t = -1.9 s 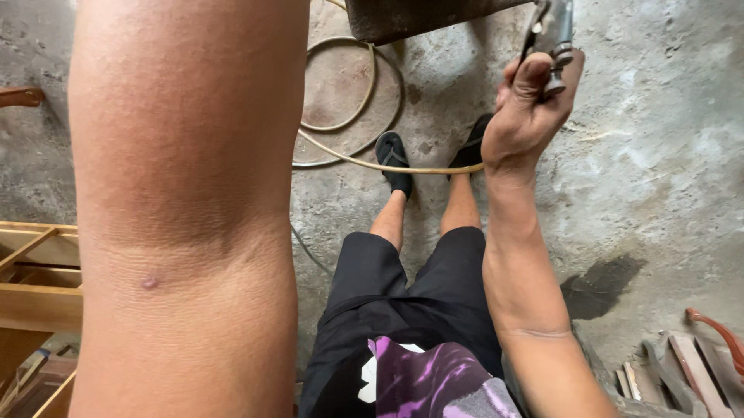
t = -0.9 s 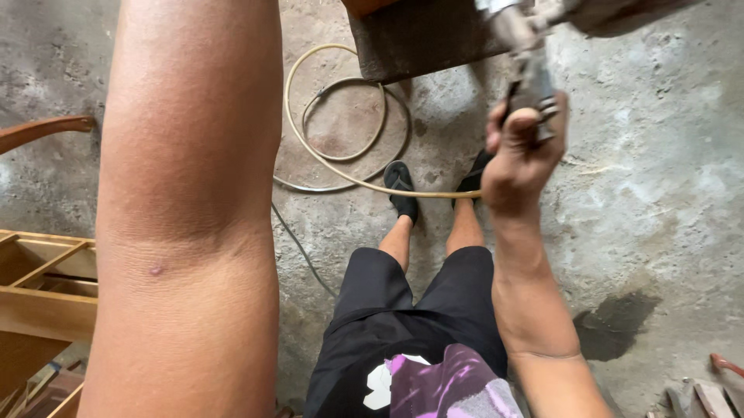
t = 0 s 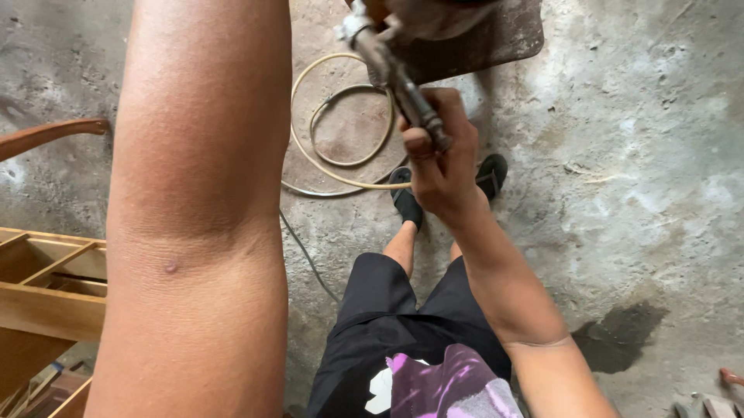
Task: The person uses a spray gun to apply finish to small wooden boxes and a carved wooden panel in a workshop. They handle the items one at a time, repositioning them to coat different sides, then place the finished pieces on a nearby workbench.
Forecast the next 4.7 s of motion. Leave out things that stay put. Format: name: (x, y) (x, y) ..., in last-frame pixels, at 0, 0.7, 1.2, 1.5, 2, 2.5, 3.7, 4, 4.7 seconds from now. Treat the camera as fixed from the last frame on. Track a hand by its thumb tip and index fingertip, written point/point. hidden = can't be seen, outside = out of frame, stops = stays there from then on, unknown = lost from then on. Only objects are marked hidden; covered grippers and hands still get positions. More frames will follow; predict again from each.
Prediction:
metal spray gun with paint cup: (395, 64) (570, 61) (577, 123) (690, 215) hidden outside (384, 28) outside outside
long yellowish air hose: (320, 166) (389, 200) (373, 239) (295, 306) (361, 264) (419, 266) (284, 205) (303, 200) (324, 212)
right hand: (415, 135)/(417, 113) (584, 84)/(542, 101) (567, 172)/(542, 166) (657, 271)/(607, 240) unknown

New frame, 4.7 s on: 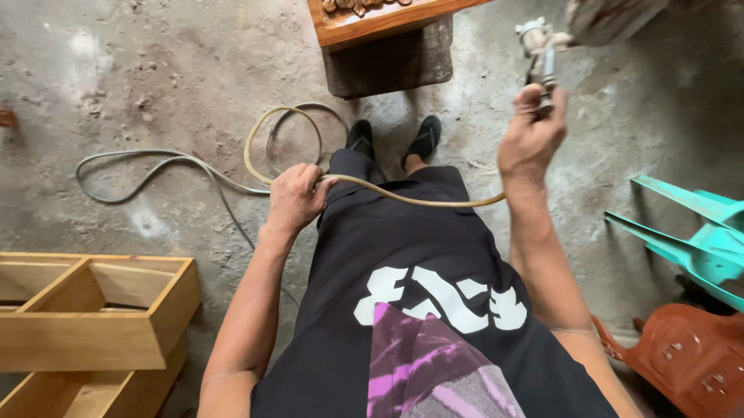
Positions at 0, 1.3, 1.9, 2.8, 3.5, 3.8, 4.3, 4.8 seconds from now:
metal spray gun with paint cup: (546, 49) (664, 18) outside outside outside outside outside outside
long yellowish air hose: (330, 178) (479, 151) (532, 160) (512, 158) (357, 154) (309, 157) (322, 143) (331, 139)
left hand: (334, 180)/(321, 179) (482, 150)/(465, 156) (536, 160)/(522, 169) (520, 154)/(502, 164) (361, 153)/(347, 158) (313, 155)/(298, 162) (325, 141)/(310, 145) (336, 139)/(321, 140)
right hand: (533, 88)/(527, 93) (678, 62)/(660, 49) outside outside/(689, 8) outside outside outside outside

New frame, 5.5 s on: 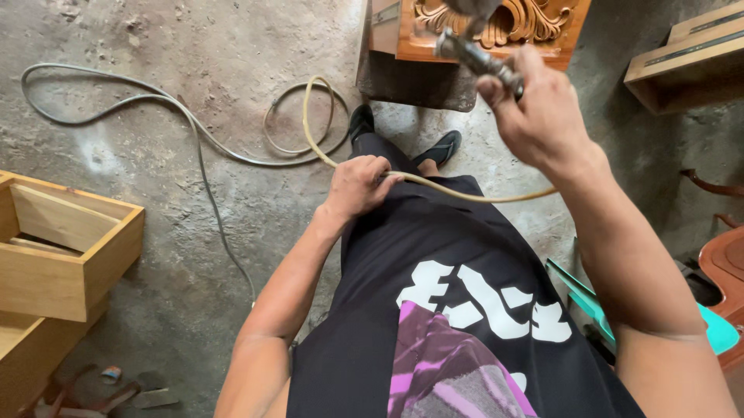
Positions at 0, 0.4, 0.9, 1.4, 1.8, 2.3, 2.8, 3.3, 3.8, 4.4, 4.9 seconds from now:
metal spray gun with paint cup: (477, 53) (511, 58) (599, 76) (504, 85) (563, 92) (735, 19) outside outside outside (713, 8) outside
long yellowish air hose: (395, 174) (365, 163) (378, 160) (371, 157) (394, 159) (492, 148) (584, 150) (689, 78) (725, 45) outside outside
left hand: (401, 176)/(383, 173) (374, 165)/(357, 162) (385, 164)/(368, 156) (376, 159)/(358, 152) (400, 162)/(384, 156) (496, 149)/(479, 144) (595, 144)/(574, 146) (691, 73)/(669, 85) (733, 43)/(716, 59) outside outside
right hand: (481, 80)/(513, 81) (512, 102)/(513, 110) (599, 103)/(583, 110) (504, 125)/(508, 134) (560, 123)/(556, 138) outside/(713, 61) outside outside outside outside outside

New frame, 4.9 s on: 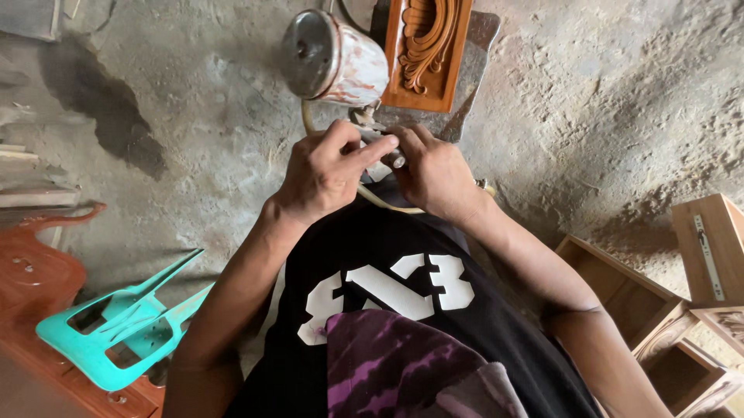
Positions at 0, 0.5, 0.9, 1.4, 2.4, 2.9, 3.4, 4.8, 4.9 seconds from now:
metal spray gun with paint cup: (363, 116) (399, 76) (429, 45) outside outside outside (485, 141) (334, 153) (327, 140)
long yellowish air hose: (366, 194) (295, 166) (268, 140) (290, 129) (309, 115) (318, 119) (339, 149) (168, 112) (155, 96)
left hand: (364, 150)/(392, 137) (320, 147)/(317, 93) (267, 149)/(261, 132) (289, 133)/(282, 118) (309, 122)/(303, 107) (316, 126)/(312, 110) (334, 156)/(335, 138) (167, 115)/(164, 102) (156, 99)/(151, 84)
right hand: (397, 168)/(393, 132) (403, 123)/(415, 103) (423, 55)/(449, 72) outside/(458, 29) outside/(499, 10) outside/(521, 5) (478, 168)/(491, 189) (312, 172)/(326, 179) (305, 157)/(321, 165)

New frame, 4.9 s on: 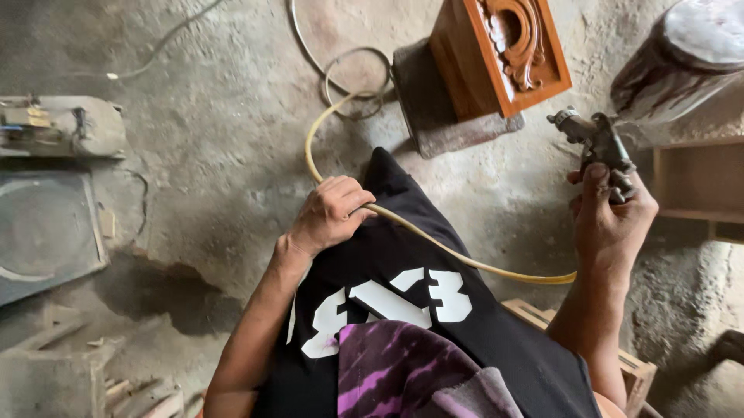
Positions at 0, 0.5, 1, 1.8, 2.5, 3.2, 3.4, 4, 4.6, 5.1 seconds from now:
metal spray gun with paint cup: (604, 134) outside outside (476, 2) (490, 14) (497, 16) (489, 20) (481, 10) outside outside
long yellowish air hose: (374, 209) (323, 59) outside outside outside outside outside outside outside outside
left hand: (373, 212)/(369, 200) (326, 67)/(318, 49) outside outside outside outside outside outside outside outside
right hand: (602, 157)/(590, 165) outside/(564, 33) outside outside/(423, 19) outside/(445, 34) outside/(455, 37) outside/(445, 42) outside/(451, 35) outside outside

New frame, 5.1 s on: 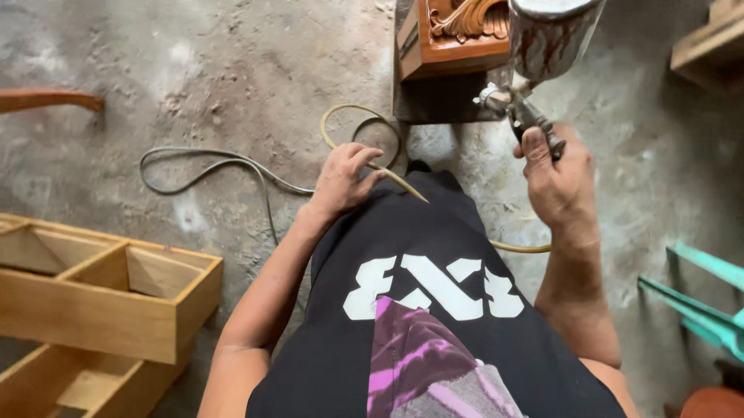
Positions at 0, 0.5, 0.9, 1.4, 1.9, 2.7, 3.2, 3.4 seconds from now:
metal spray gun with paint cup: (521, 99) (426, 163) (354, 235) (232, 367) (223, 344) (266, 303) (492, 261) (676, 262)
long yellowish air hose: (381, 170) (372, 232) (339, 280) (268, 347) (240, 386) (288, 356) (339, 352) (412, 273)
left hand: (384, 175)/(380, 154) (458, 214)/(466, 202) (426, 238)/(413, 222) (326, 309)/(327, 312) (287, 348)/(273, 328) (281, 338)/(280, 321) (428, 296)/(428, 262) (513, 279)/(506, 259)
right hand: (528, 131)/(523, 148) (476, 201)/(439, 177) (404, 253)/(374, 246) (273, 384)/(257, 357) (263, 355)/(253, 348) (293, 320)/(281, 311) (486, 294)/(471, 276) (655, 291)/(622, 263)

